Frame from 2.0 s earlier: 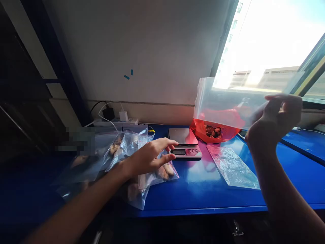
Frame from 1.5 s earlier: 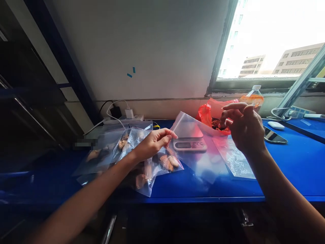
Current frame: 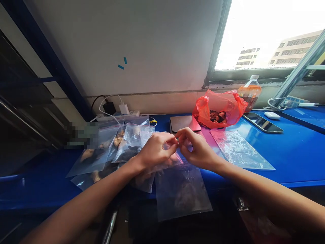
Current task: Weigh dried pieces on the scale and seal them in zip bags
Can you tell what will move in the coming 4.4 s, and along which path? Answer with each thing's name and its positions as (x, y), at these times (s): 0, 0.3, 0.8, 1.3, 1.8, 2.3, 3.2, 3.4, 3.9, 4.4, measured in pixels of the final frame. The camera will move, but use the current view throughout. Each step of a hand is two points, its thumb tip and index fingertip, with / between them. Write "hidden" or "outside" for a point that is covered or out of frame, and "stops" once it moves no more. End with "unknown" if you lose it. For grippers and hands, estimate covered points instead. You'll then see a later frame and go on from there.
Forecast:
empty clear zip bag: (181, 184) (186, 184) (179, 166) (179, 167) (183, 181) (183, 177) (247, 157) (252, 155) stops
clear zip bag for brown and dark dried pieces: (170, 160) (170, 160) (170, 160) (170, 160) (170, 160) (170, 160) (170, 160) (170, 160) (163, 155) (170, 176)
left hand: (178, 146)/(177, 150) (178, 145)/(177, 150) (168, 135)/(169, 139) (167, 135)/(168, 138) (176, 141)/(176, 144) (169, 141)/(169, 146) (154, 136)/(154, 132) (154, 136)/(155, 132) (152, 136)/(153, 138) (175, 145)/(174, 148)
right hand: (183, 147)/(177, 140) (182, 146)/(179, 138) (187, 133)/(189, 127) (184, 134)/(184, 136) (180, 142)/(179, 132) (185, 139)/(189, 133) (236, 130)/(233, 128) (234, 126)/(234, 123) (176, 143)/(175, 146) (177, 144)/(174, 136)

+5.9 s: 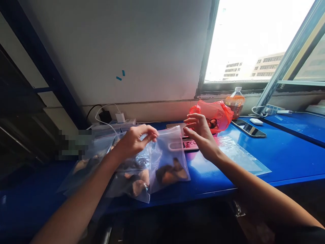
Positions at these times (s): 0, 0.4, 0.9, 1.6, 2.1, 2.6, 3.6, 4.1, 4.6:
clear zip bag for brown and dark dried pieces: (169, 157) (151, 131) (207, 129) (211, 110) (213, 101) (213, 101) (168, 137) (159, 155) (164, 192)
left hand: (156, 134)/(157, 136) (134, 114)/(133, 116) (168, 145)/(169, 143) (168, 150)/(172, 148) (168, 152)/(173, 150) (168, 151)/(172, 150) (158, 130)/(153, 130) (157, 139)/(150, 140) (176, 166)/(178, 172)
right hand: (186, 127)/(191, 118) (169, 140)/(169, 153) (227, 136)/(224, 140) (220, 105)/(219, 106) (222, 87)/(217, 89) (224, 86)/(221, 85) unknown

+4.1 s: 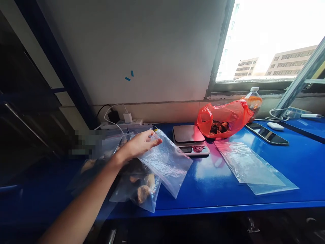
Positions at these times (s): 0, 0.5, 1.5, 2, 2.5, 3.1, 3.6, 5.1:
clear zip bag for brown and dark dried pieces: (166, 161) (170, 205) (183, 200) (189, 194) (193, 168) (196, 201) (193, 197) hidden
left hand: (163, 143)/(156, 143) (184, 176)/(186, 183) (181, 156)/(180, 161) (179, 152)/(176, 157) (165, 142)/(161, 149) (176, 156)/(175, 159) (175, 154)/(173, 159) (143, 138)/(141, 133)

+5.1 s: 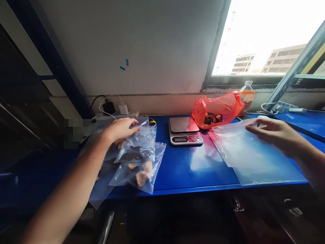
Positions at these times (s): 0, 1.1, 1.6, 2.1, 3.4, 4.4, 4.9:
clear zip bag for dark dried pieces: (137, 145) (144, 160) (143, 137) (133, 126) (180, 154) (180, 153) (176, 152)
clear zip bag of pale dried pieces: (140, 172) (140, 198) (141, 186) (141, 163) (143, 165) stops
left hand: (140, 127)/(138, 123) (149, 131)/(156, 130) (135, 112)/(139, 114) (118, 99)/(117, 99) (168, 139)/(172, 143) (169, 142)/(171, 146) (173, 143)/(175, 147)

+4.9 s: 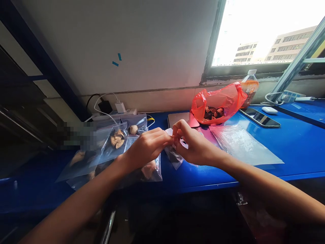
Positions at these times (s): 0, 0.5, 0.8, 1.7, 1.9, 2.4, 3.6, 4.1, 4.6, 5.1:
clear zip bag for dark dried pieces: (174, 150) (174, 149) (179, 133) (132, 118) (141, 124) (243, 116) hidden (220, 96) (246, 81) (150, 101)
left hand: (170, 141)/(173, 146) (169, 141)/(173, 144) (172, 143)/(172, 130) (145, 124)/(150, 103) (150, 145)/(135, 101) (170, 149)/(159, 110) (176, 160)/(184, 137) (174, 156)/(181, 151) (175, 155)/(181, 145) (136, 106)/(132, 111)
right hand: (176, 144)/(176, 138) (177, 140)/(173, 140) (190, 140)/(180, 117) (174, 127)/(174, 130) (174, 135)/(170, 131) (256, 121)/(268, 118) unknown

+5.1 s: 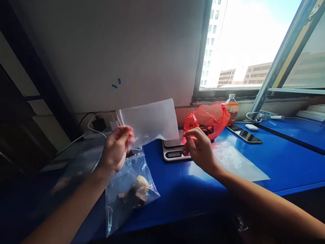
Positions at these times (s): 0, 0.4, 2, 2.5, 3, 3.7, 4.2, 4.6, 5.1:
clear zip bag for dark dried pieces: (148, 123) (151, 130) (100, 218) (159, 139) (159, 178) (164, 186) (175, 204) (172, 207) (176, 207)
left hand: (135, 129)/(131, 132) (133, 129)/(133, 132) (167, 180)/(163, 193) (141, 133)/(146, 136) (144, 145)/(143, 161) (150, 148)/(151, 163) (163, 163)/(158, 172) (163, 165)/(158, 174) (163, 161)/(160, 168)
right hand: (186, 137)/(184, 138) (169, 153)/(171, 164) (133, 200)/(140, 223) (163, 153)/(162, 172) (189, 119)/(178, 129) (172, 148)/(173, 150) (167, 165)/(159, 159) (168, 168)/(159, 150) (166, 164)/(160, 149)

